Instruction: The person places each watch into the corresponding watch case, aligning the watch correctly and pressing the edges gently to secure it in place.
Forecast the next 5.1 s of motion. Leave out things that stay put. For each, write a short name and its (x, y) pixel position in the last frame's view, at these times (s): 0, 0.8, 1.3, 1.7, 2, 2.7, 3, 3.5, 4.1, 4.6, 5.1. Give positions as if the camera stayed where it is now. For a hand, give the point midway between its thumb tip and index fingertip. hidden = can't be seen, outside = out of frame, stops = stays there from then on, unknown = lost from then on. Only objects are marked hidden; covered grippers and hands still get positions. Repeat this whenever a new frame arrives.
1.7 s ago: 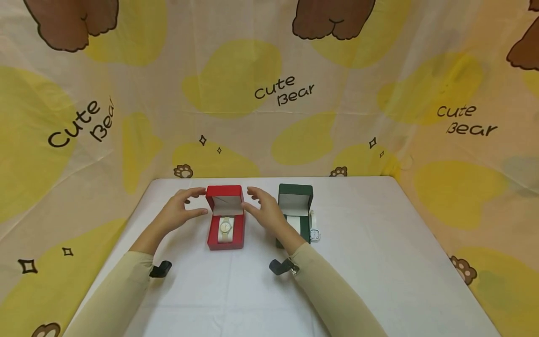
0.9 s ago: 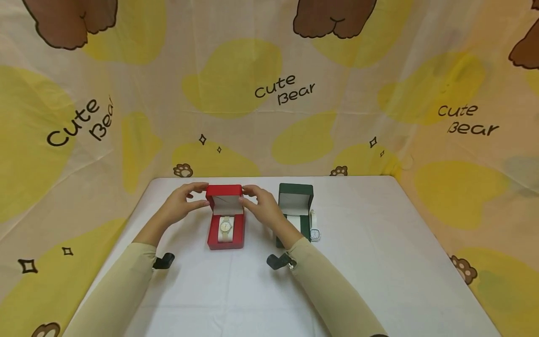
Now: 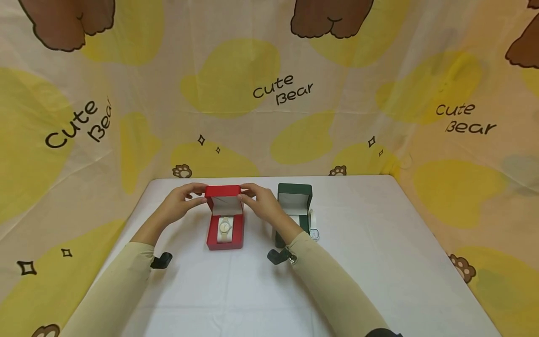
left hand: (204, 194) (202, 198) (202, 204) (201, 208) (201, 209) (202, 212) (202, 212) (201, 215) (201, 216) (202, 220) (202, 223)
right hand: (235, 192) (234, 196) (234, 202) (234, 206) (234, 208) (234, 212) (234, 212) (235, 214) (234, 216) (235, 219) (235, 222)

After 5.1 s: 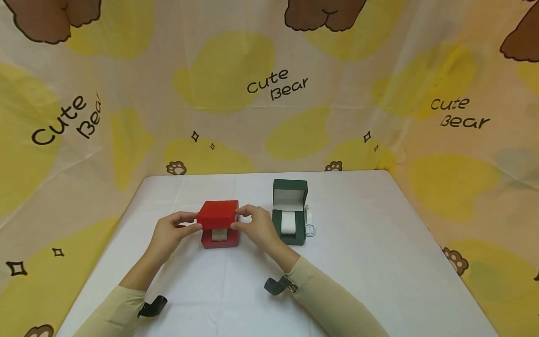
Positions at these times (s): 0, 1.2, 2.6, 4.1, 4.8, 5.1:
left hand: (196, 221) (199, 235) (199, 231) (241, 228) (268, 226) (275, 225)
right hand: (230, 219) (232, 230) (235, 236) (264, 236) (287, 230) (298, 228)

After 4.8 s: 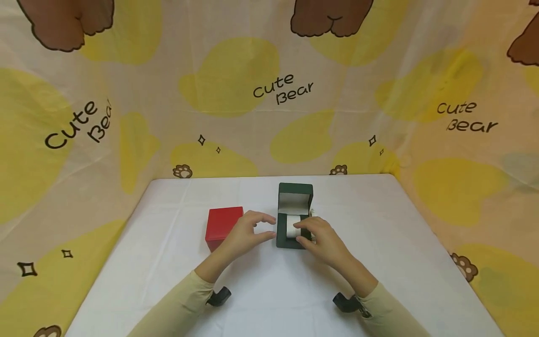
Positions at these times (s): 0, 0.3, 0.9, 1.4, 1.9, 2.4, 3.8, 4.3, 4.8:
white square-faced watch: (312, 213) (312, 213) (312, 213) (312, 213) (312, 213) (316, 232) stops
left hand: (273, 229) (280, 228) (288, 225) stops
right hand: (292, 233) (304, 232) (315, 230) stops

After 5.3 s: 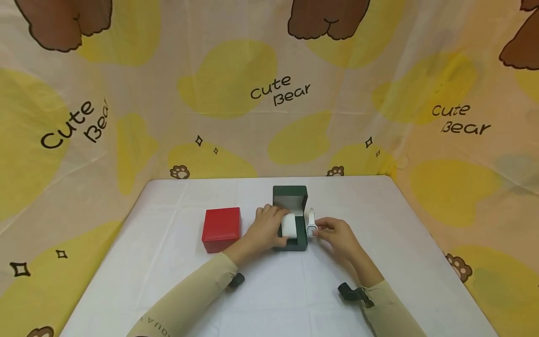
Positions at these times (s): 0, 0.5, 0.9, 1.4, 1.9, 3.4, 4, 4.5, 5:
white square-faced watch: (312, 229) (313, 228) (309, 227) (301, 228) (287, 227) (278, 235) (278, 233) (273, 226) (270, 222)
white watch cushion: (289, 226) (286, 222) (278, 220) (266, 224) (261, 227) (269, 237) (269, 237) (265, 232) (263, 229)
left hand: (285, 226) (281, 222) (273, 220) (262, 226) (256, 230) (266, 236) (267, 237) (262, 232) (260, 229)
right hand: (311, 229) (312, 227) (309, 228) (301, 228) (287, 226) (278, 231) (278, 230) (275, 235) (273, 238)

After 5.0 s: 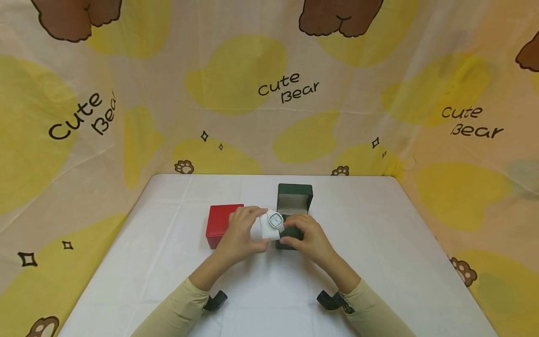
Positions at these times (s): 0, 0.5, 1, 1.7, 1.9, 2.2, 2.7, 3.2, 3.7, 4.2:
white square-faced watch: (275, 220) (275, 220) (276, 218) (275, 216) (275, 217) (276, 219) (282, 227) stops

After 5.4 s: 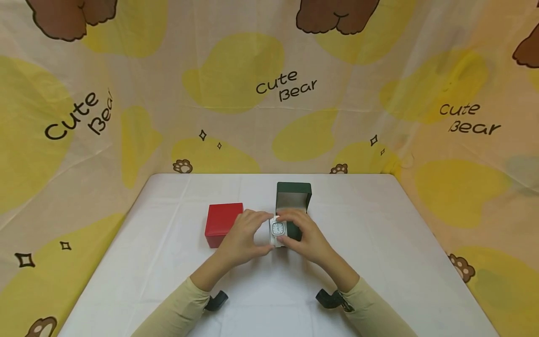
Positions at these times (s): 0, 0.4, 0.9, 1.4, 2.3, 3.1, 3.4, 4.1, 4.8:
white square-faced watch: (278, 228) (277, 230) (278, 229) (278, 230) (277, 227) (285, 222) (289, 221) stops
white watch cushion: (277, 231) (275, 231) (276, 230) (277, 232) (277, 230) (285, 225) (289, 225) stops
left hand: (271, 232) (270, 232) (270, 232) (270, 232) (269, 231) (277, 225) (281, 224) stops
right hand: (274, 230) (274, 232) (274, 231) (276, 229) (280, 230) (288, 225) (292, 225) stops

